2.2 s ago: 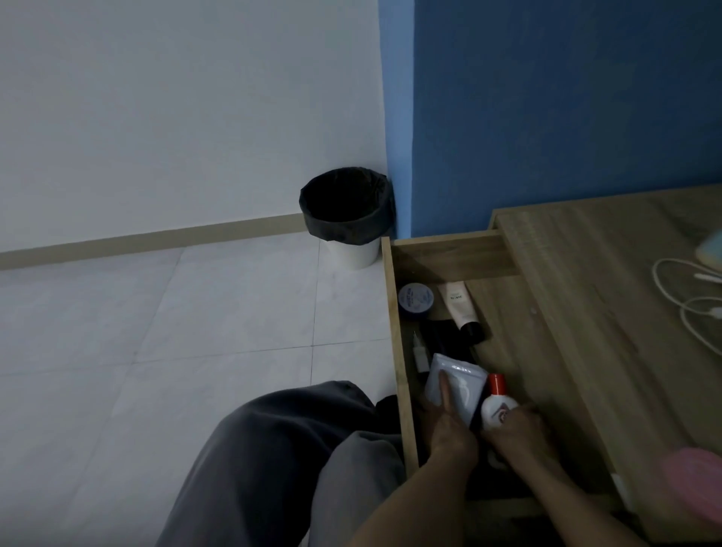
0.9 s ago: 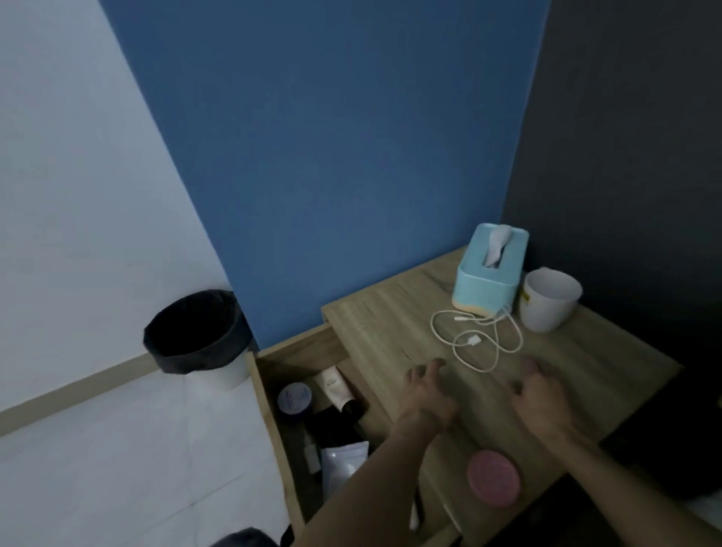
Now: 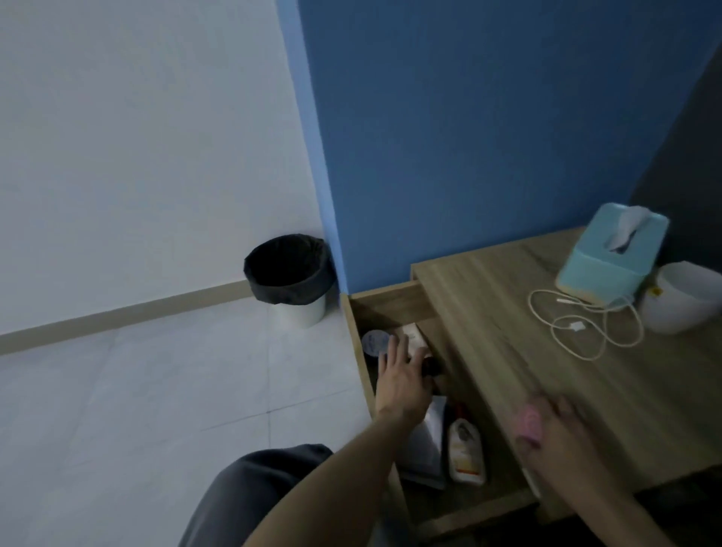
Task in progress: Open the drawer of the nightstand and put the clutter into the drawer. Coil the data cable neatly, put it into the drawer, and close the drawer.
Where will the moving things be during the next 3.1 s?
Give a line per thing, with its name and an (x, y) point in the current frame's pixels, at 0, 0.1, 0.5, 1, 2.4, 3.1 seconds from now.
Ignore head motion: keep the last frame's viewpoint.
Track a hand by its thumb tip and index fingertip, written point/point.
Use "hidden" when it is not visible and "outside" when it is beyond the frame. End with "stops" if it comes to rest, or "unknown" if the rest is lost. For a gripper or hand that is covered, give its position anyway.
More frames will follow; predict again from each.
round pink container: (530, 426) (522, 420) (424, 423) hidden hidden hidden
white data cable: (584, 323) (584, 323) (584, 323) (584, 323) (548, 321) outside
left hand: (428, 371)/(425, 341) (398, 379)/(395, 352) (378, 400)/(373, 358) (384, 405)/(373, 361) (410, 323)/(402, 291) unknown
right hand: (526, 461)/(536, 420) (518, 476)/(525, 427) (422, 463)/(422, 422) (400, 445)/(408, 456) (585, 293)/(576, 289) unknown

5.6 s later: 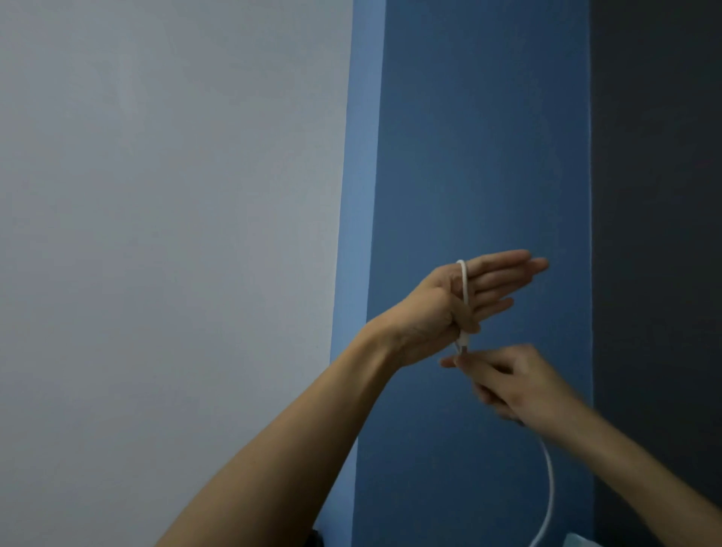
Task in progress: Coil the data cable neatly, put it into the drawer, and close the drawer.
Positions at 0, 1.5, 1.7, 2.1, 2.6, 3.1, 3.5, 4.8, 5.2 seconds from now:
white data cable: (465, 316) (481, 327) (472, 326) (461, 351) (473, 357) (471, 380) (453, 367) (445, 374) (452, 369)
left hand: (464, 342)/(523, 265) (499, 347)/(538, 288) (484, 348)/(523, 292) (470, 368)/(504, 353) (486, 386)/(523, 382) (508, 412)/(549, 373) (468, 401)/(508, 348) (464, 386)/(499, 393) (487, 386)/(522, 382)
right hand: (456, 360)/(445, 377) (478, 345)/(494, 373) (468, 367)/(477, 398) (479, 371)/(480, 396) (494, 351)/(503, 347) (474, 334)/(479, 347) (470, 389)/(482, 414) (462, 344)/(466, 345) (459, 374)/(447, 390)

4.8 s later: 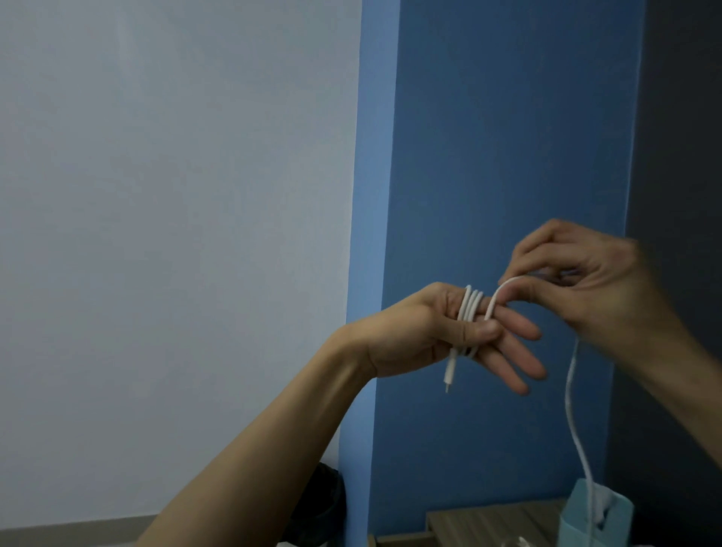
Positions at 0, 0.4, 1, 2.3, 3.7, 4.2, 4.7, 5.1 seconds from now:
white data cable: (472, 316) (479, 313) (461, 287) (450, 288) (455, 302) (432, 287) (423, 308) (447, 306)
left hand: (491, 329)/(532, 335) (519, 327)/(561, 322) (483, 306)/(517, 261) (467, 306)/(501, 268) (473, 314)/(518, 288) (447, 300)/(479, 280) (447, 324)/(465, 323) (462, 325)/(479, 325)
right hand: (494, 281)/(497, 285) (484, 320)/(472, 334) (466, 348)/(469, 385) (445, 355)/(442, 376) (456, 316)/(448, 324) (445, 344)/(435, 340) (444, 347)/(442, 338) (478, 299)/(456, 258)

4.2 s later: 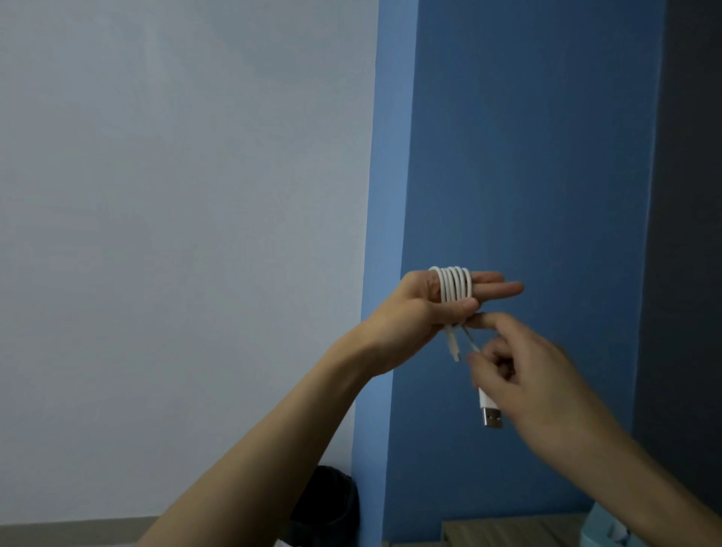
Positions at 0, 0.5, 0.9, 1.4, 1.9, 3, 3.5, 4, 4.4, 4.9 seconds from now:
white data cable: (453, 293) (446, 314) (469, 312) (484, 323) (476, 315) (486, 310) (457, 288) (440, 282) (439, 292) (434, 292)
left hand: (468, 307)/(499, 287) (468, 330)/(487, 329) (483, 331)/(501, 331) (501, 274)/(532, 343) (477, 262)/(515, 327) (503, 278)/(492, 274) (453, 252)/(452, 259) (437, 247)/(436, 256) (435, 257)/(433, 266) (429, 261)/(428, 268)
right hand: (466, 349)/(457, 345) (468, 352)/(465, 342) (501, 306)/(478, 266) (512, 295)/(489, 298) (486, 288)/(476, 290) (494, 277)/(477, 268) (513, 327)/(476, 329) (474, 338)/(454, 326) (469, 307)/(456, 298) (446, 310)/(454, 310)

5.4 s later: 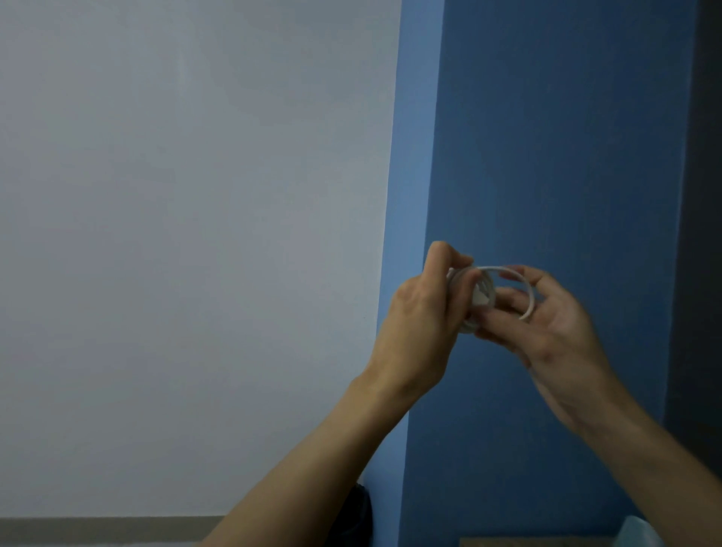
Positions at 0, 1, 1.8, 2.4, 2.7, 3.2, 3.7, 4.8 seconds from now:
white data cable: (483, 295) (463, 303) (465, 323) (472, 316) (481, 310) (476, 315) (468, 314) (498, 318)
left hand: (471, 269)/(467, 272) (450, 269)/(452, 281) (459, 294)/(460, 302) (470, 284)/(475, 294) (475, 279)/(478, 286) (466, 281)/(466, 290) (463, 284)/(462, 291) (489, 333)/(490, 340)
right hand: (479, 316)/(483, 274) (523, 289)/(537, 278) (575, 271)/(562, 265) (484, 324)/(485, 335) (470, 316)/(497, 299) (527, 363)/(486, 332) (507, 330)/(496, 329) (513, 310)/(506, 313)

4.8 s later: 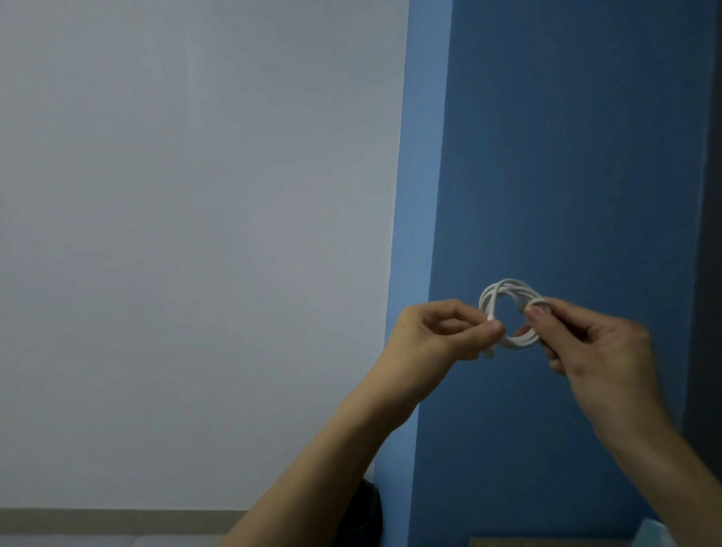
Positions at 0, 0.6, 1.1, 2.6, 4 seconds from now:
white data cable: (511, 314) (512, 314) (503, 316) (487, 349) (506, 351)
left hand: (501, 329)/(503, 336) (479, 334)/(479, 330) (492, 309)/(491, 297) (464, 294)/(493, 309) (508, 329)/(520, 314)
right hand: (526, 305)/(519, 308) (544, 313)/(513, 315) (525, 309)/(513, 312) (496, 334)/(482, 337) (585, 280)/(555, 273)

